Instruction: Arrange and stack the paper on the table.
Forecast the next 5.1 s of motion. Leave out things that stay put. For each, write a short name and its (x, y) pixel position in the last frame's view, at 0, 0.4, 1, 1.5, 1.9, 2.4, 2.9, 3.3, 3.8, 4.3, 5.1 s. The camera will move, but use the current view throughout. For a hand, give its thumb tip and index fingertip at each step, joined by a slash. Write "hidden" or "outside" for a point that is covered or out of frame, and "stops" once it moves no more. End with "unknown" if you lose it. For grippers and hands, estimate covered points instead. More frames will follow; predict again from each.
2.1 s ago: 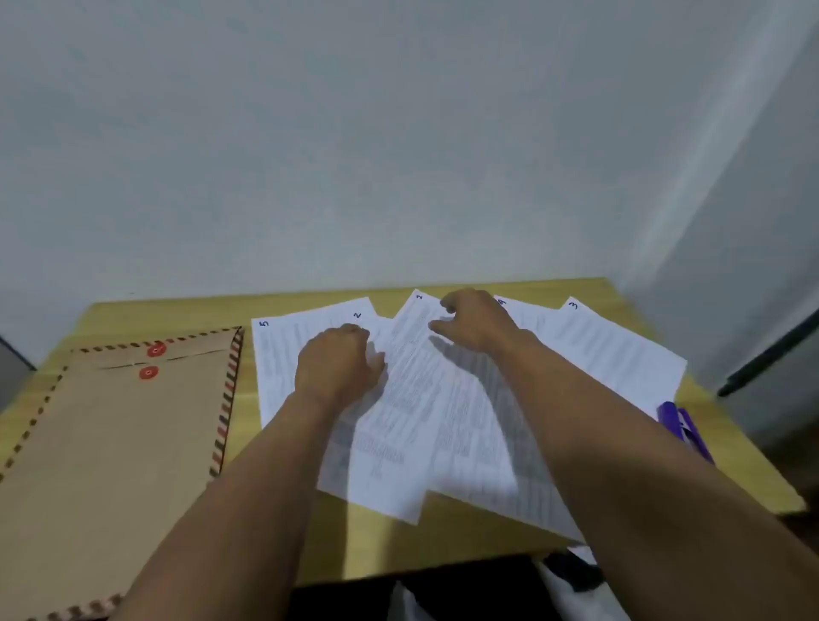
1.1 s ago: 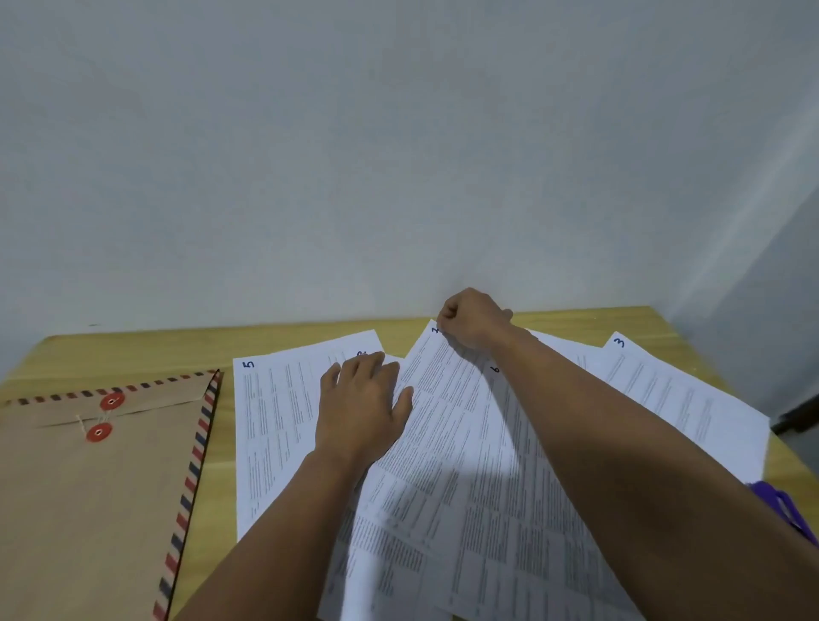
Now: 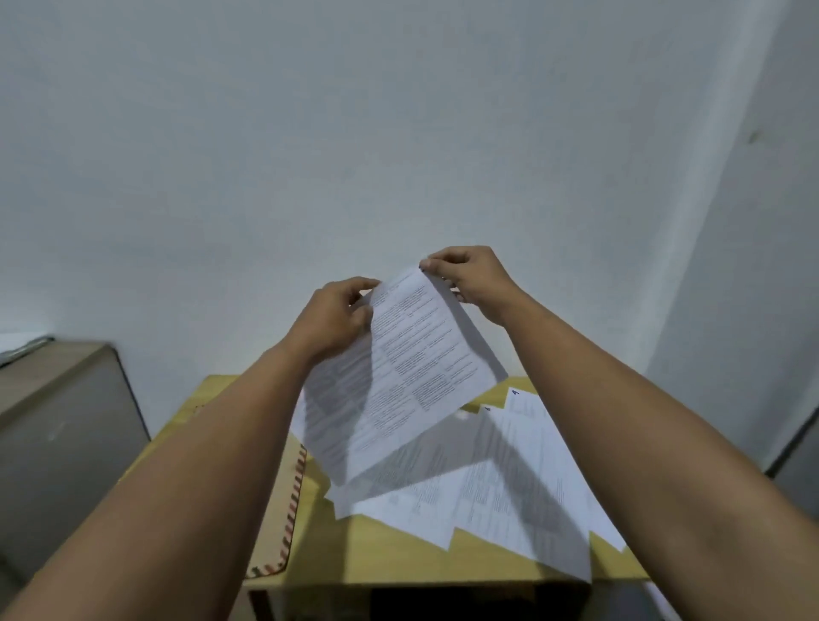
printed sheet numbered 1: (390, 374) (358, 479) (352, 492) (353, 485) (346, 451) (367, 427) (381, 448) (370, 473) (330, 488) (330, 487) (417, 454)
printed sheet numbered 2: (409, 480) (409, 480) (409, 480) (412, 435) (393, 373) (368, 427) (385, 454) hidden hidden hidden hidden
printed sheet numbered 3: (614, 443) (614, 443) (614, 443) (614, 443) (614, 443) (614, 443) (614, 443) (614, 443) (614, 443) (614, 443) (618, 479)
left hand: (370, 307)/(383, 285) (362, 374)/(375, 363) (347, 416)/(362, 408) (344, 414)/(359, 402) (325, 376)/(344, 359) (336, 332)/(343, 316) (353, 342)/(361, 324) (355, 380)/(365, 364) (318, 423)/(334, 405) (320, 421)/(330, 404) (420, 397)/(438, 386)
right hand: (423, 265)/(423, 270) (418, 353)/(419, 368) (405, 421)/(415, 393) (414, 393)/(422, 391) (403, 334)/(402, 336) (409, 317)/(403, 317) (419, 329)/(411, 329) (412, 373)/(404, 363) (369, 403)/(364, 390) (370, 398)/(372, 382) (571, 424)/(578, 403)

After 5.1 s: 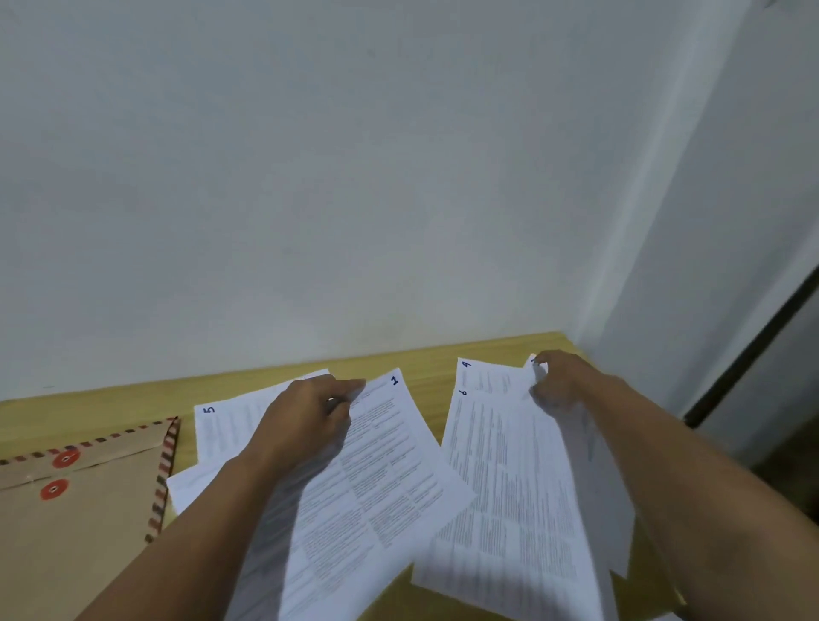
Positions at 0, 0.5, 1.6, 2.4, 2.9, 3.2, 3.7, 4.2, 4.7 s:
printed sheet numbered 1: (343, 499) (374, 496) (212, 541) (296, 519) (317, 522) (338, 526) (379, 501) (394, 498) (396, 497)
printed sheet numbered 3: (595, 461) (602, 453) (507, 294) (352, 522) hidden hidden hidden hidden hidden
printed sheet numbered 4: (512, 391) (512, 391) (512, 391) (512, 391) (512, 391) (512, 391) (512, 391) (493, 433) (481, 401)
left hand: (342, 404)/(367, 384) (366, 406)/(385, 390) (220, 396)/(252, 358) (255, 362)/(280, 321) (280, 376)/(295, 326) (298, 388)/(314, 344) (349, 413)/(370, 395) (363, 413)/(380, 395) (362, 411)/(380, 390)
right hand: (536, 399)/(540, 369) (539, 376)/(556, 369) (520, 176)/(504, 179) (371, 300)/(347, 316) (367, 310)/(346, 317) (383, 333)/(368, 342) (460, 395)/(466, 356) (458, 392)/(472, 367) (482, 338)/(480, 340)

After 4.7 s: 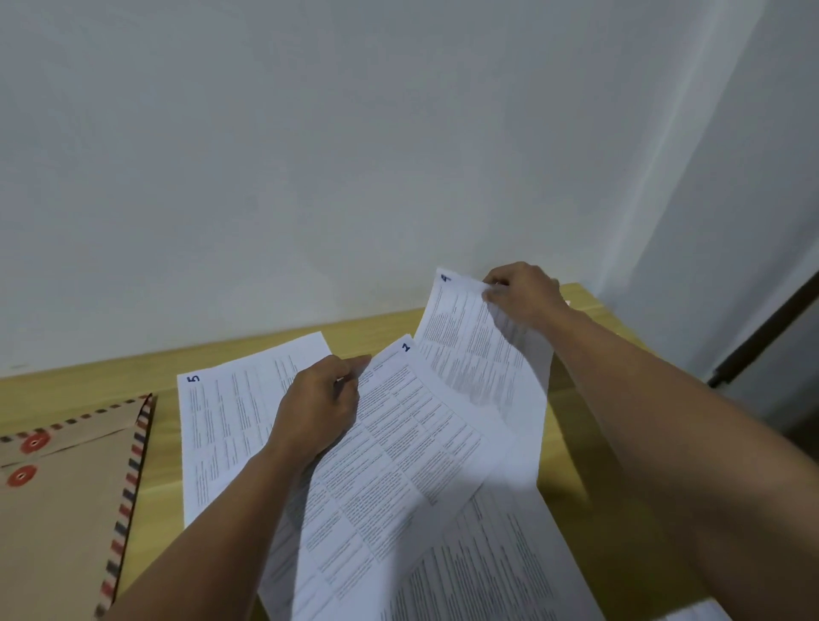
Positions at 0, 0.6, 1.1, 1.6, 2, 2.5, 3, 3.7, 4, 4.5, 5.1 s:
printed sheet numbered 1: (390, 474) (325, 421) (280, 512) (275, 540) (287, 544) (290, 551) (288, 534) (274, 555) (173, 541) (173, 526) (107, 546)
printed sheet numbered 5: (243, 435) (243, 435) (243, 435) (243, 435) (243, 435) (243, 435) (243, 435) (243, 435) (243, 435) (312, 428) (257, 361)
left hand: (349, 382)/(369, 358) (271, 311)/(308, 257) (154, 315)/(179, 233) (125, 332)/(154, 266) (150, 343)/(181, 280) (151, 348)/(188, 296) (169, 362)/(195, 303) (167, 457)/(222, 383) (110, 472)/(161, 424) (114, 452)/(139, 393) (36, 457)/(64, 392)
right hand: (487, 294)/(485, 297) (547, 117)/(530, 117) (423, 219)/(400, 229) (413, 264)/(391, 258) (409, 265)/(393, 263) (409, 294)/(393, 295) (375, 289)/(353, 256) (323, 362)/(309, 340) (296, 371)/(289, 358) (238, 398)/(251, 358) (236, 301)/(219, 297)

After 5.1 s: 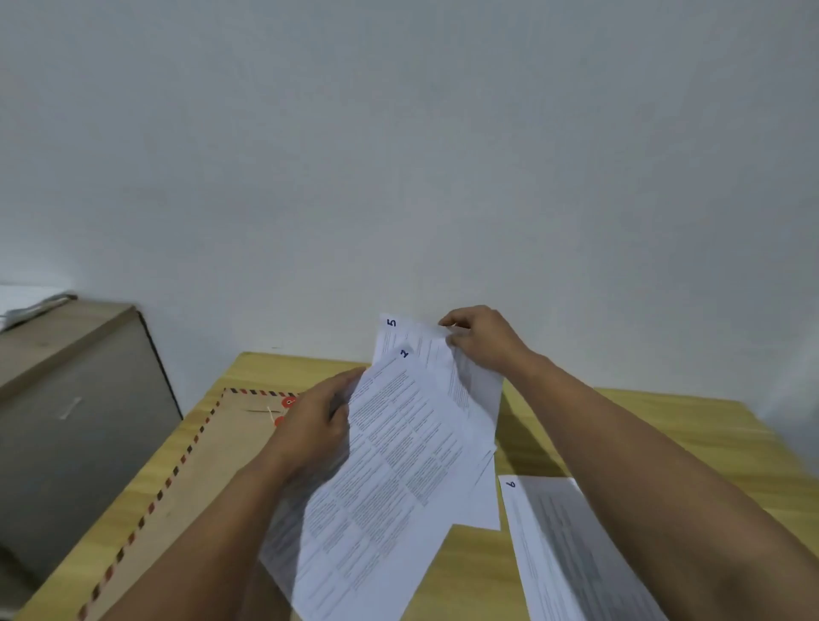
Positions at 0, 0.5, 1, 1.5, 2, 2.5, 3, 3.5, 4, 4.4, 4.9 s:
printed sheet numbered 1: (377, 487) (437, 476) (516, 511) (522, 552) (443, 556) (441, 556) (507, 542) (561, 520) (590, 524) (614, 463) (639, 419)
printed sheet numbered 5: (448, 391) (511, 360) (547, 502) hidden hidden hidden hidden hidden hidden hidden hidden
printed sheet numbered 6: (582, 557) (582, 557) (582, 557) (582, 557) (582, 557) (571, 619) (571, 423) hidden hidden hidden hidden
left hand: (341, 412)/(382, 375) (374, 366)/(406, 306) (433, 368)/(469, 309) (462, 414)/(494, 369) (416, 464)/(424, 430) (410, 462)/(427, 430) (456, 430)/(490, 387) (473, 392)/(500, 348) (498, 399)/(511, 395) (491, 388)/(484, 364) (520, 392)/(561, 389)
right hand: (453, 341)/(441, 336) (540, 308)/(528, 313) (617, 343)/(597, 345) (630, 398)/(610, 384) (586, 564)/(571, 477) (599, 511)/(638, 495) (650, 398)/(643, 407) (651, 374)/(628, 378) (672, 382)/(653, 366) (718, 400)/(766, 334) (697, 433)/(679, 417)

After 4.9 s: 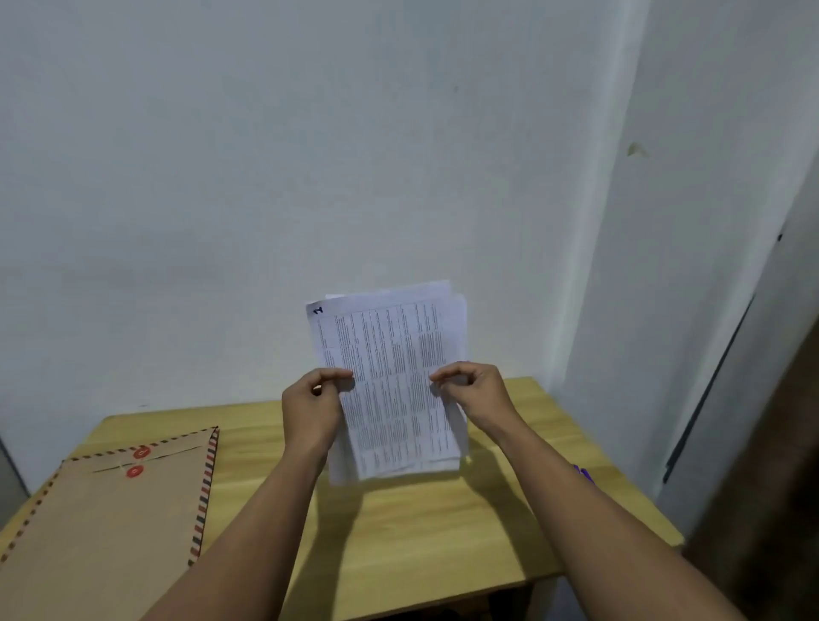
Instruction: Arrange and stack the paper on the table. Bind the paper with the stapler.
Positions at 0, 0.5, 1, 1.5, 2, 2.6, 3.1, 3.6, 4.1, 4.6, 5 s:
printed sheet numbered 1: (390, 384) (403, 405) (403, 424) (354, 451) (370, 524) (398, 507) stops
purple stapler: (585, 476) (585, 476) (585, 476) (585, 476) (585, 476) (585, 476) (585, 476) (591, 511) (503, 453) (491, 448) (479, 442)
left hand: (327, 386)/(350, 377) (345, 408)/(370, 400) (338, 409)/(364, 401) (328, 378)/(342, 386) (370, 431)/(366, 444) (399, 464)/(416, 442) (402, 466)/(415, 449) (401, 469)/(412, 452) (400, 473)/(413, 442) stops
right hand: (448, 391)/(435, 383) (449, 412)/(431, 404) (444, 415)/(430, 405) (443, 369)/(436, 364) (432, 407)/(431, 390) (448, 441)/(450, 435) (529, 457)/(555, 448) (569, 512)/(590, 509) (496, 460)/(515, 454) (473, 463)/(483, 455) (458, 450)/(464, 447)

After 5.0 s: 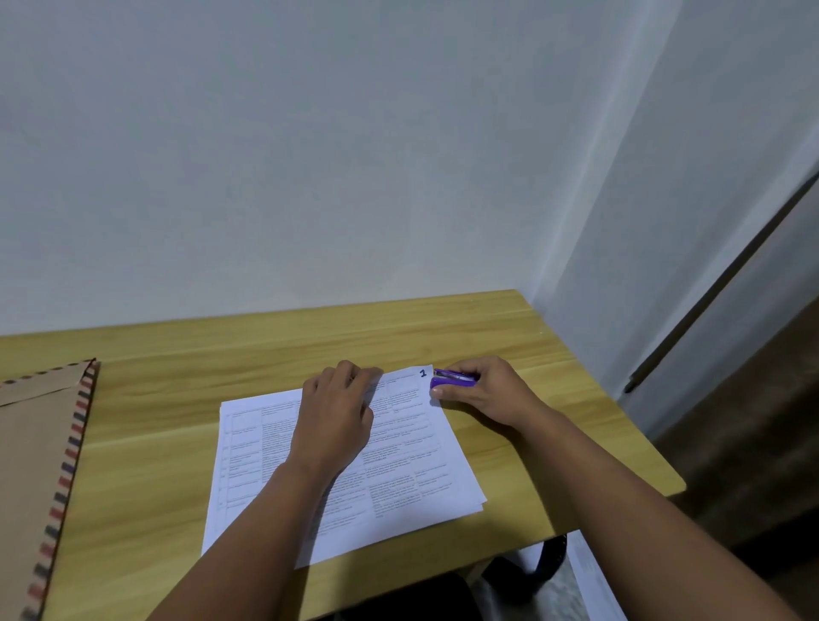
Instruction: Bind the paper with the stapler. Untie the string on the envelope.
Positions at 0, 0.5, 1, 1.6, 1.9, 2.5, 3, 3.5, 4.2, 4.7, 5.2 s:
purple stapler: (458, 380) (446, 378) (447, 380) (446, 380) (439, 379) (440, 377) (439, 376) (437, 378) (506, 386) (519, 387) (519, 387)
left hand: (358, 411)/(375, 375) (358, 412)/(374, 371) (360, 411)/(376, 372) (362, 412)/(380, 374) (362, 412)/(379, 374) (361, 413)/(380, 375) (362, 413)/(379, 375) (361, 413)/(379, 375) (389, 404)/(381, 370) (325, 393)/(310, 359) (19, 456)/(8, 421)
right hand: (431, 392)/(436, 384) (421, 382)/(424, 378) (424, 384)/(424, 381) (422, 384)/(450, 392) (423, 384)/(449, 389) (423, 371)/(448, 389) (421, 362)/(443, 389) (428, 365)/(440, 392) (478, 377)/(500, 383) (404, 383)/(413, 361) (258, 383)/(275, 378)

